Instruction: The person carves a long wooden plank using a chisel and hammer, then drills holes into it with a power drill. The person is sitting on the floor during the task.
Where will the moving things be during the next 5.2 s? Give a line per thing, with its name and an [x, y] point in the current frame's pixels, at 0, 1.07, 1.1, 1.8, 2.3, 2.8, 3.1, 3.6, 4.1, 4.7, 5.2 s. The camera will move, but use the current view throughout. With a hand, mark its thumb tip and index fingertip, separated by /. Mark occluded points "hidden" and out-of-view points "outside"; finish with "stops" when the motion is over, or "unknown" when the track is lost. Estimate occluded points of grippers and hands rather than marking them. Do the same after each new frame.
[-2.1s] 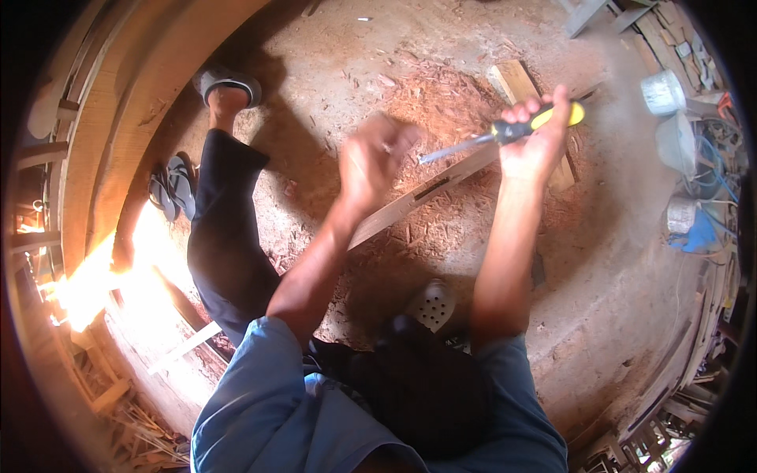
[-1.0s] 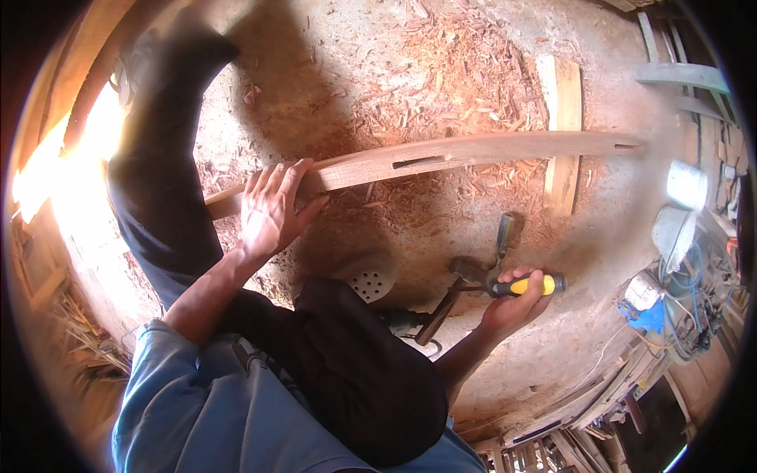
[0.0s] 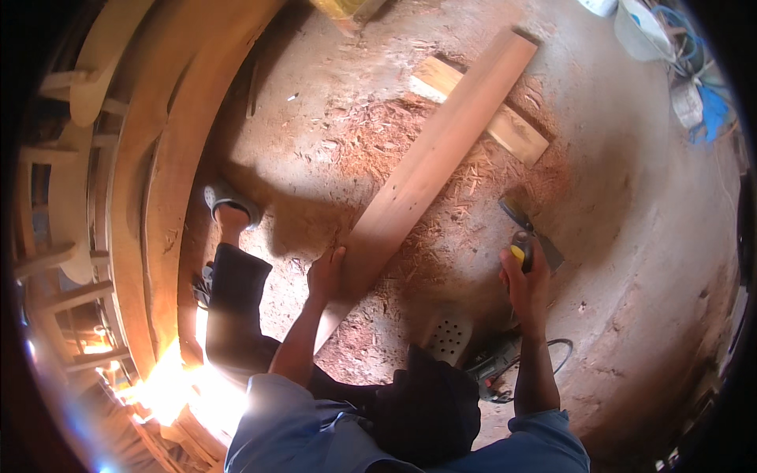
yellow and black handled screwdriver: [519, 252] [489, 237] [487, 237] [479, 246] [484, 248] [470, 246] [481, 248] [481, 257] [482, 246] [476, 146] [410, 178]
long wooden plank with mortise slots: [414, 183] [417, 185] [418, 186] [391, 179] [390, 184] [385, 177] [398, 182] [422, 195] [390, 221] [386, 229] [383, 233]
left hand: [343, 254]/[334, 256] [340, 297]/[329, 288] [344, 296]/[334, 288] [314, 272]/[309, 259] [340, 265]/[327, 249] [332, 261]/[321, 247] [349, 274]/[333, 251] [368, 265]/[362, 257] [365, 277]/[347, 269] [358, 304]/[341, 287] [354, 302]/[339, 289]
right hand: [506, 253]/[512, 248] [478, 249]/[485, 239] [476, 249]/[483, 239] [466, 253]/[477, 239] [474, 257]/[485, 243] [462, 256]/[473, 240] [473, 255]/[489, 238] [470, 266]/[481, 251] [469, 234]/[473, 223] [548, 84]/[485, 72] [454, 99]/[412, 124]

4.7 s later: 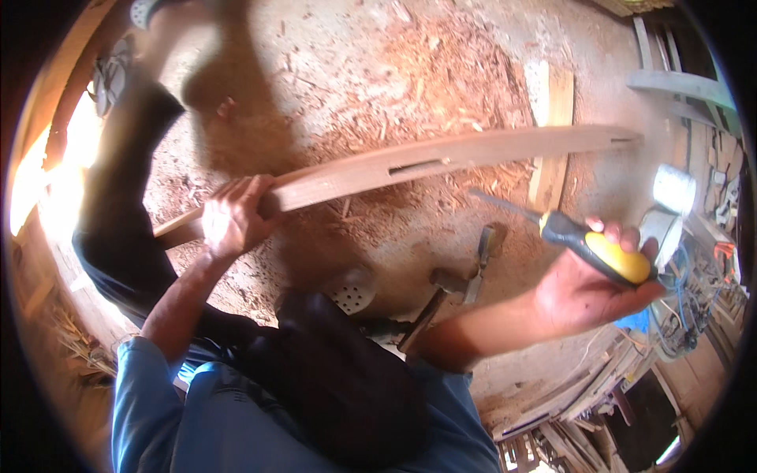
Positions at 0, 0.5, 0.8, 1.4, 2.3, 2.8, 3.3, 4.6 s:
yellow and black handled screwdriver: [568, 233] [521, 212] [490, 187] [497, 178] [461, 193] [371, 238] [316, 237] [500, 196]
long wooden plank with mortise slots: [384, 167] [376, 169] [372, 171] [376, 167] [377, 165] [375, 161] [396, 159] [367, 169]
right hand: [650, 303]/[648, 241] [641, 260]/[616, 233] [609, 209]/[579, 187] [579, 154]/[571, 154] [527, 191]/[538, 189] [331, 206]/[346, 211] [275, 212]/[293, 207] [613, 238]/[582, 211]

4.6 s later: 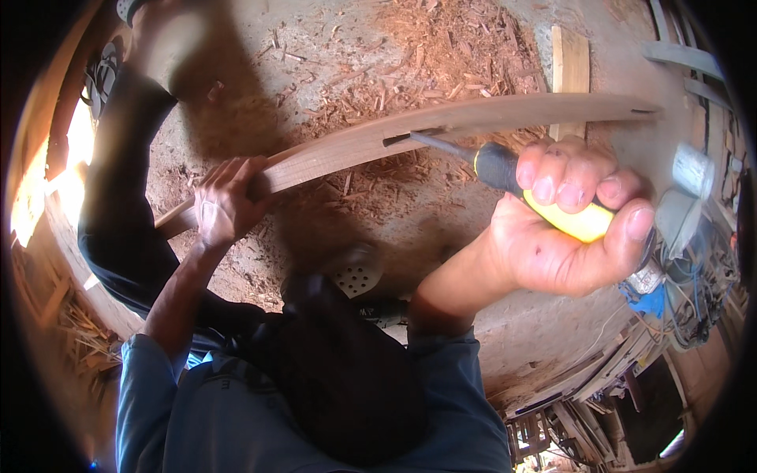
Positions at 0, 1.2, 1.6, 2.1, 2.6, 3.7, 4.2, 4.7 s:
yellow and black handled screwdriver: [509, 170] [262, 213] [273, 208] [269, 220] [286, 201] [292, 283] [581, 236] [536, 264]
long wooden plank with mortise slots: [367, 143] [384, 131] [389, 129] [386, 132] [395, 126] [382, 132] [376, 135] [371, 130]
left hand: [265, 191]/[262, 162] [275, 187]/[262, 155] [272, 181]/[264, 163] [275, 185]/[266, 159] [273, 183]/[266, 157] [277, 182]/[268, 158] [274, 177]/[265, 162] [276, 180]/[261, 146]
right hand: [645, 227]/[609, 191] [256, 191]/[259, 184] [270, 178]/[275, 175] [259, 189]/[269, 191] [273, 184]/[284, 172] [252, 263]/[279, 250] [667, 347]/[668, 281] [605, 300]/[600, 248]

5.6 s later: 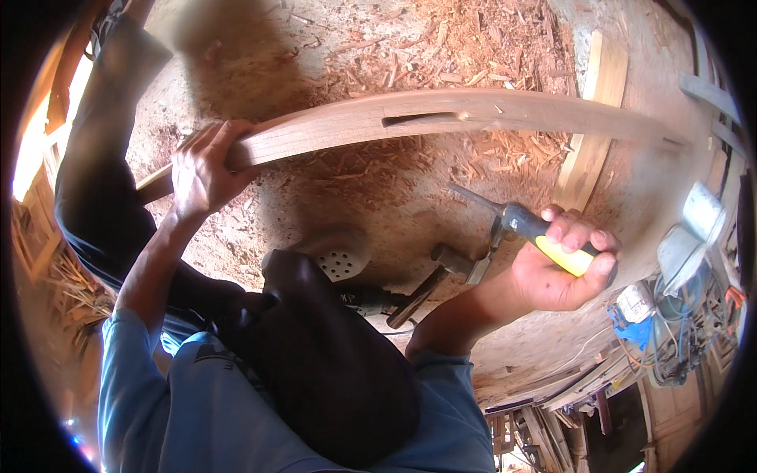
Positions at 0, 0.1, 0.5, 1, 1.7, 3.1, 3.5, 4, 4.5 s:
yellow and black handled screwdriver: [532, 227] [543, 230] [557, 230] [514, 210] [497, 131] [566, 235] [553, 217] [539, 183] [561, 294]
long wooden plank with mortise slots: [373, 118] [374, 118] [379, 119] [373, 120] [376, 113] [399, 110] [388, 114] stops
left hand: [252, 162]/[248, 128] [253, 162]/[249, 125] [253, 158]/[251, 125] [258, 153]/[252, 129] [266, 147]/[258, 127] [269, 157]/[258, 124] [265, 160]/[257, 128] [267, 156]/[256, 126] [257, 149]/[255, 126]
right hand: [613, 270]/[601, 239] [629, 289]/[622, 258] [646, 388]/[646, 332] [617, 357]/[616, 284] [511, 125]/[531, 113] [645, 382]/[679, 315] [663, 336]/[651, 279] [475, 112]/[510, 107] [611, 336]/[609, 322]

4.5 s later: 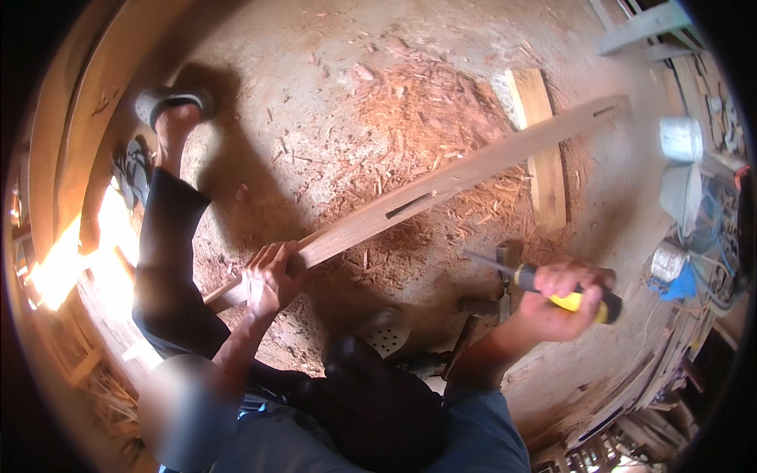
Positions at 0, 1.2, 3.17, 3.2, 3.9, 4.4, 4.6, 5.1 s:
yellow and black handled screwdriver: [538, 281] [460, 229] [515, 331] [514, 332] [521, 321] [515, 315] [525, 322] [525, 332]
long wooden plank with mortise slots: [384, 212] [377, 217] [401, 176] [395, 172] [387, 147] [368, 136] [385, 137] [411, 183]
left hand: [299, 263]/[294, 246] [307, 269]/[295, 246] [289, 218]/[298, 230] [287, 223]/[298, 237] [291, 214]/[284, 233] [275, 193]/[275, 216] [275, 197]/[275, 190] [320, 267]/[296, 259]
right hand: [595, 290]/[588, 281] [533, 235]/[531, 221] [500, 304]/[502, 307] [496, 304]/[499, 308] [493, 295]/[493, 302] [483, 290]/[487, 296] [497, 296]/[499, 303] [512, 304]/[518, 301]

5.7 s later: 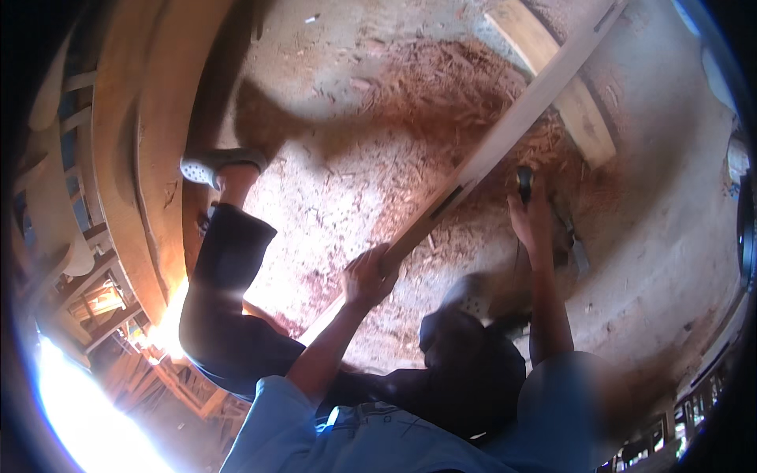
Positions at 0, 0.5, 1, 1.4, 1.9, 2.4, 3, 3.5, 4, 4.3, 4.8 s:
yellow and black handled screwdriver: [524, 192] [495, 278] [435, 294] [423, 300] stops
long wooden plank with mortise slots: [444, 203] [435, 211] [398, 251] [364, 267] [378, 269] [363, 294] [345, 312] stops
blue corded power drill: [511, 328] [511, 328] [511, 328] [511, 328] [511, 328] [498, 331] [411, 421] [300, 452] outside stops
left hand: [394, 263]/[386, 246] [403, 257]/[393, 237] [398, 239]/[380, 215] [402, 210]/[374, 174] [346, 267]/[330, 240] [357, 284]/[331, 260] [319, 267]/[334, 260] [289, 351]/[289, 350] [238, 292]/[241, 289] [232, 286]/[235, 284] [265, 327]/[266, 324]
right hand: [511, 186]/[528, 172] [479, 284]/[493, 275] [419, 296]/[432, 291] [346, 357]/[359, 362] [416, 396]/[428, 399] [476, 337]/[498, 336] [401, 418]/[436, 411] [299, 448]/[327, 438] outside/[304, 467] [267, 471]/[301, 466] [266, 470]/[299, 463]

